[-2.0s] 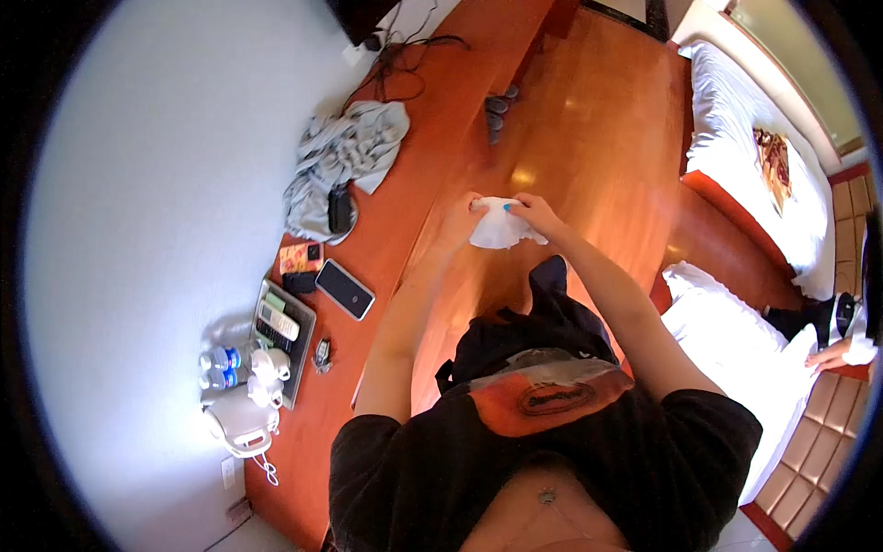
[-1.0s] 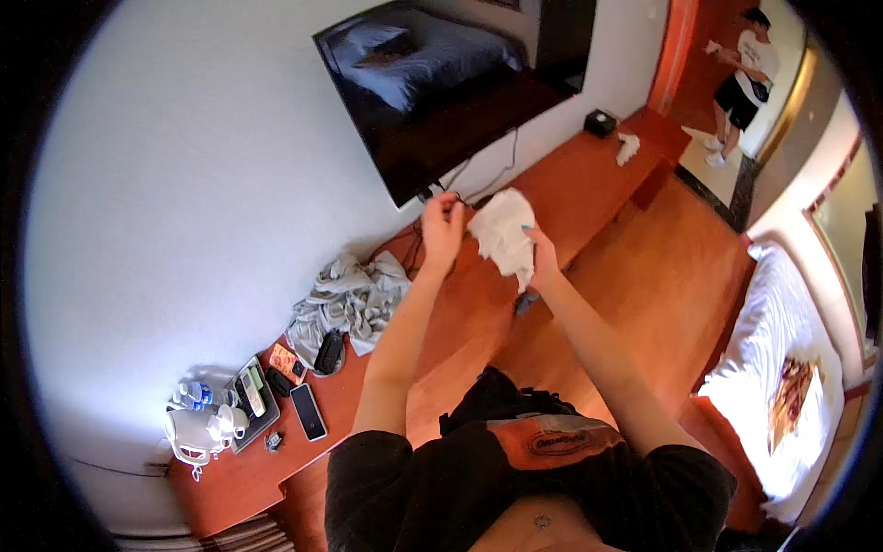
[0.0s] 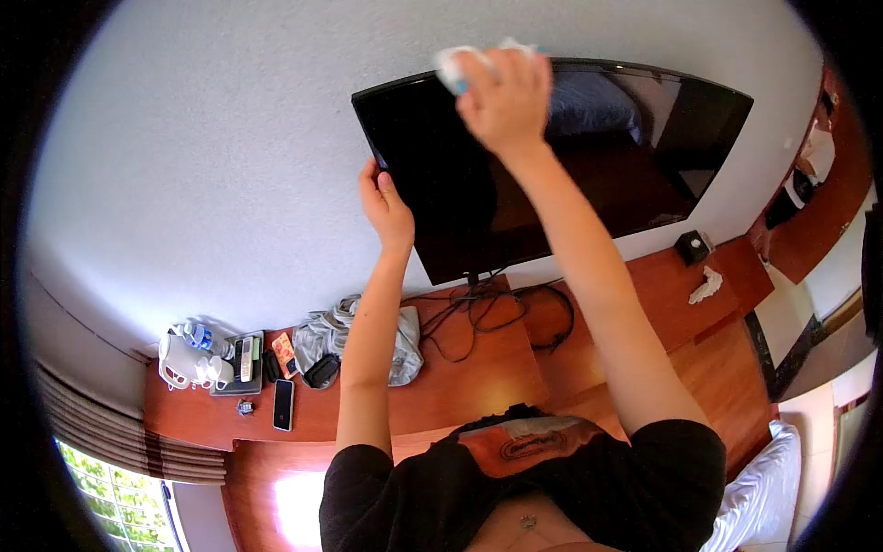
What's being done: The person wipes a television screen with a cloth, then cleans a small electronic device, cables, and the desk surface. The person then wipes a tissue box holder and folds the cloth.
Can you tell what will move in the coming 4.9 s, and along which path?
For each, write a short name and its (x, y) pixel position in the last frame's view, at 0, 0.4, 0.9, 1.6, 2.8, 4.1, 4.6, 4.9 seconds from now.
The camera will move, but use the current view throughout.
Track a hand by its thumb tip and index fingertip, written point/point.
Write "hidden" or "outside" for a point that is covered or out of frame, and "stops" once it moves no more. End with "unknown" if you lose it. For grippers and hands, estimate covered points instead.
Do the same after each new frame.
white cloth: (476, 63) (601, 52) (399, 76) (644, 63) (657, 65) (757, 99) (714, 156) (754, 103)
left hand: (382, 173)/(376, 159) (384, 171)/(376, 156) (389, 171)/(367, 148) (579, 98)/(580, 59) (624, 103)/(620, 68) (709, 101)/(714, 78) (712, 104)/(716, 80) (715, 105)/(718, 81)
right hand: (465, 87)/(465, 64) (608, 54)/(610, 51) (382, 91)/(384, 86) (653, 68)/(652, 58) (631, 68)/(635, 60) (746, 107)/(753, 93) (700, 173)/(706, 155) (737, 114)/(748, 96)

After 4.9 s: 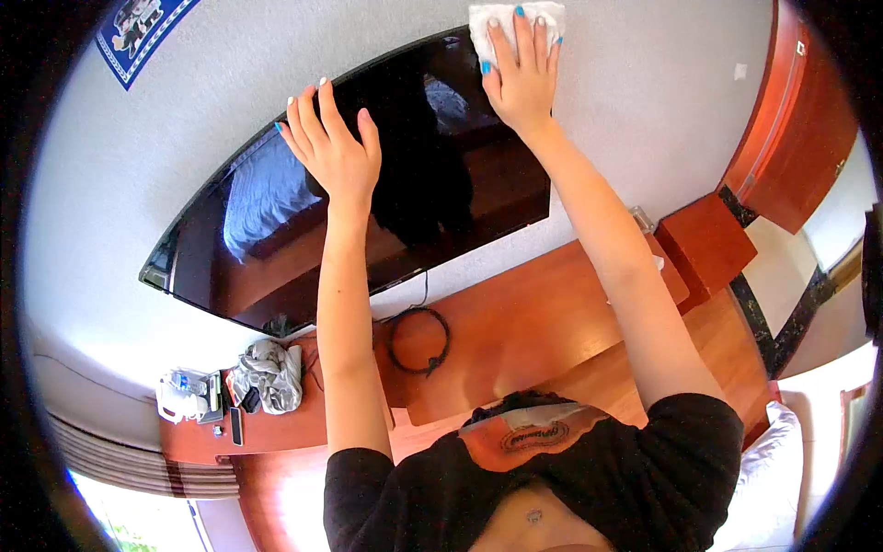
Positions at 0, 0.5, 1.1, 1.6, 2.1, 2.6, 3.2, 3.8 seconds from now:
white cloth: (516, 30) (526, 111) (484, 106) (308, 187) (320, 177) (519, 77) (535, 170) (468, 147)
left hand: (363, 109)/(329, 83) (345, 148)/(327, 121) (310, 228)/(293, 207) (281, 255)/(264, 235) (310, 246)/(291, 227) (423, 199)/(417, 171) (434, 212)/(433, 188) (383, 241)/(381, 220)
right hand: (489, 67)/(486, 28) (503, 145)/(500, 117) (447, 137)/(458, 103) (302, 223)/(278, 202) (326, 211)/(298, 196) (488, 106)/(493, 74) (512, 189)/(517, 168) (436, 178)/(443, 148)

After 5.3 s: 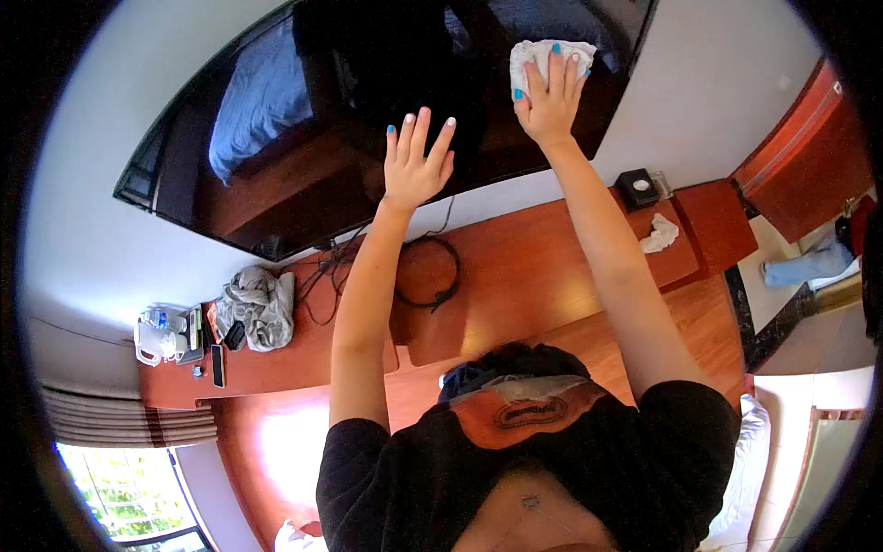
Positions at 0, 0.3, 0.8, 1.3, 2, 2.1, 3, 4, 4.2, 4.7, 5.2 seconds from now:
white cloth: (550, 66) (620, 59) (597, 113) (515, 109) (273, 190) (259, 199) (232, 221) (491, 126) (489, 128) (383, 163) (265, 225)
left hand: (447, 148)/(454, 122) (501, 140)/(518, 116) (477, 162)/(489, 137) (406, 191)/(405, 166) (250, 258)/(229, 244) (241, 262)/(219, 250) (248, 257)/(222, 245) (417, 177)/(419, 151) (408, 178)/(418, 151) (334, 211)/(335, 189) (259, 256)/(239, 242)
right hand: (516, 91)/(520, 60) (588, 76)/(602, 49) (569, 129)/(581, 107) (479, 137)/(485, 110) (272, 217)/(254, 206) (259, 223)/(240, 213) (244, 240)/(220, 236) (488, 155)/(470, 140) (493, 156)/(474, 142) (385, 190)/(357, 177) (278, 242)/(248, 238)

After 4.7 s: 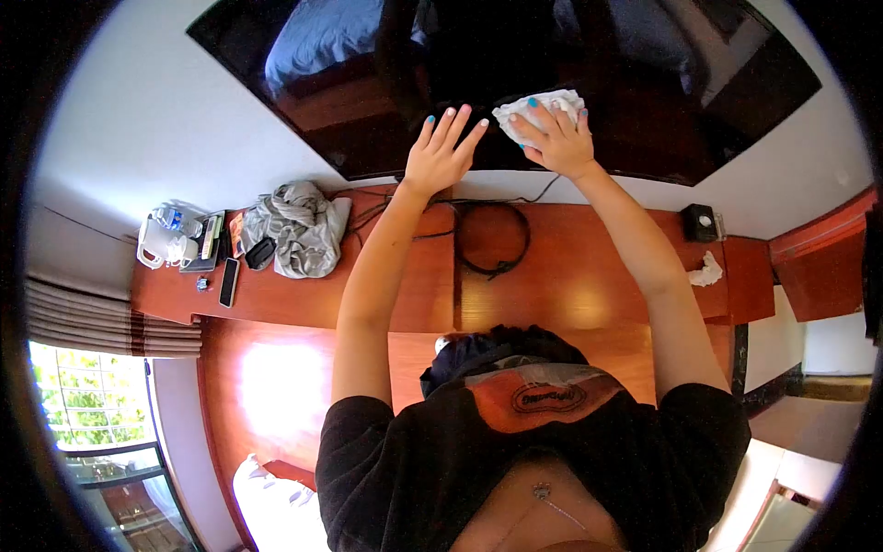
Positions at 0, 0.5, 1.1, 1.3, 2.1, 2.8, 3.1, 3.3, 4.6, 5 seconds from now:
white cloth: (539, 115) (363, 134) (353, 163) (385, 153) (678, 170) (647, 176) (551, 173) (503, 175) (393, 272) (390, 271)
crumpled gray garment: (298, 228) (298, 228) (298, 228) (298, 228) (298, 228) (298, 228) (298, 228) (298, 228) (293, 225) (280, 219)
left hand: (467, 143)/(484, 121) (338, 168)/(320, 145) (341, 193)/(324, 168) (348, 192)/(331, 166) (523, 190)/(533, 164) (539, 209)/(548, 183) (479, 217)/(491, 192) (439, 226)/(449, 200) (322, 246)/(317, 233) (283, 242)/(280, 228)
right hand: (526, 143)/(511, 118) (372, 158)/(340, 142) (360, 182)/(340, 169) (381, 174)/(370, 157) (685, 166)/(697, 179) (668, 179)/(664, 172) (578, 165)/(575, 164) (524, 164)/(515, 162) (375, 271)/(372, 259) (327, 243)/(339, 232)

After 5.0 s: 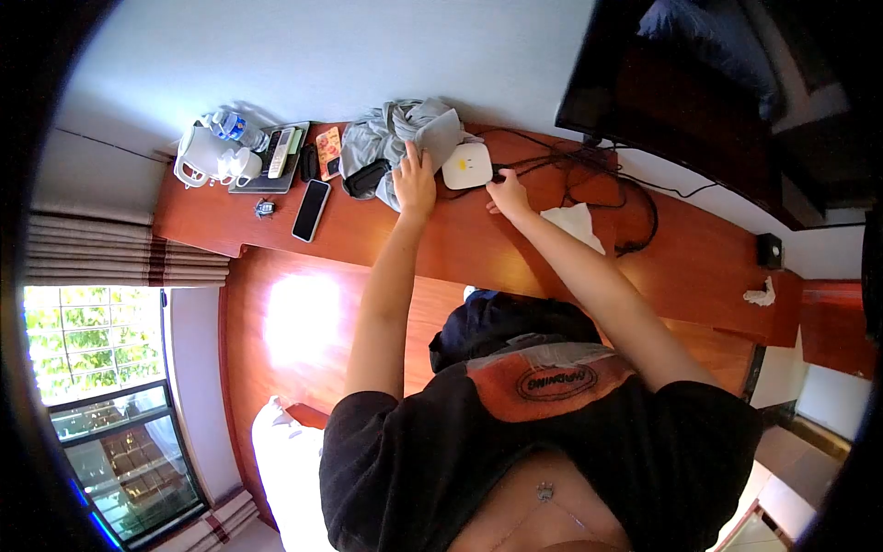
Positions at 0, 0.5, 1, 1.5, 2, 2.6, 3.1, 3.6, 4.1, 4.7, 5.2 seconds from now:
white cloth: (573, 226) (573, 226) (573, 226) (588, 238) (578, 260) (528, 262) (534, 285) (561, 283) (553, 270) (567, 310) (544, 306)
white set-top box with penguin face: (466, 166) (478, 164) (509, 213) (522, 253) (522, 261) (506, 257) (535, 271) (544, 272) (547, 265) (543, 270) (540, 264)
crumpled gray garment: (397, 142) (402, 147) (423, 158) stops
tangled black cables: (586, 175) (586, 175) (586, 175) (586, 175) (586, 175) (586, 175) (586, 175) (586, 175) (586, 175) (586, 175) (598, 195)
left hand: (424, 171)/(424, 153) (458, 178)/(458, 168) (504, 189)/(506, 173) (517, 237)/(514, 229) (500, 292)/(513, 234) (498, 281)/(501, 224) (506, 295)/(526, 241) (524, 294)/(542, 237) (530, 288)/(538, 227) (524, 264)/(534, 228) (522, 216)/(517, 202)
right hand: (487, 184)/(496, 174) (468, 178)/(495, 161) (523, 227)/(526, 192) (572, 254)/(579, 231) (581, 278)/(585, 256) (504, 259)/(506, 237) (512, 288)/(512, 266) (551, 285)/(567, 266) (530, 275)/(530, 251) (575, 299)/(582, 297) (539, 284)/(563, 288)

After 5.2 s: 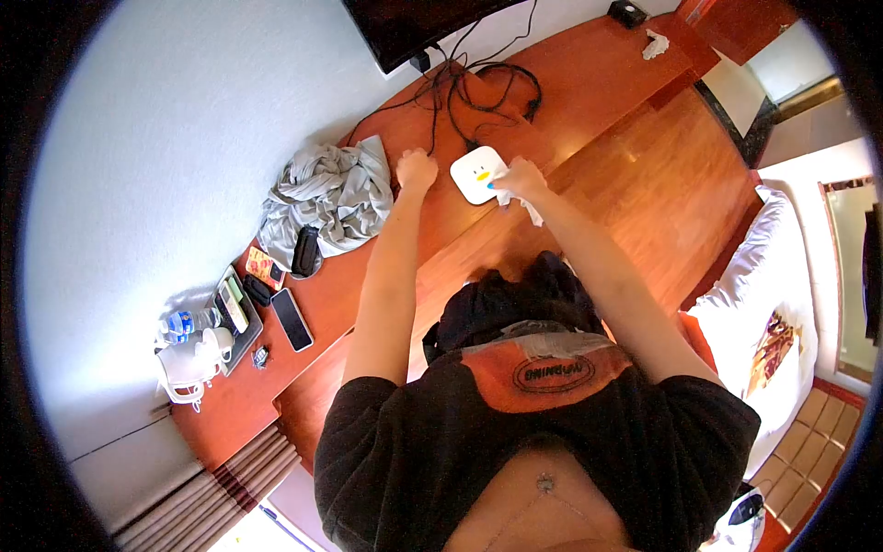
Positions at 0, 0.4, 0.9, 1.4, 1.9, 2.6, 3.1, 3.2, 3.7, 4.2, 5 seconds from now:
white cloth: (516, 197) (549, 186) (629, 157) (623, 135) (600, 133) (562, 81) (558, 84) (552, 79) (525, 89) (499, 102) (585, 106)
white set-top box with penguin face: (480, 174) (508, 166) (603, 127) (594, 114) (572, 120) (568, 128) (568, 128) (568, 128) (568, 128) hidden hidden
black power adapter: (419, 61) (419, 61) (482, 72) (475, 67) (476, 72) (495, 90) (497, 86) (503, 73) (473, 71) (449, 86) (461, 78)
tangled black cables: (466, 92) (478, 90) (544, 77) (531, 77) (514, 77) stops
left hand: (433, 159)/(419, 155) (482, 135)/(475, 140) (573, 96)/(565, 93) (563, 92)/(542, 77) (546, 103)/(521, 96) (516, 91)/(501, 88) (509, 82)/(500, 83) (517, 74)/(511, 71) (491, 76)/(476, 71) (463, 94)/(450, 89) (570, 91)/(563, 83)
right hand: (493, 185)/(514, 172) (529, 162)/(527, 165) (623, 126)/(617, 127) (614, 111)/(612, 118) (587, 111)/(586, 112) (562, 74)/(561, 75) (550, 78)/(543, 77) (545, 71)/(542, 72) (498, 66)/(497, 74) (475, 77)/(478, 90) (592, 90)/(578, 93)

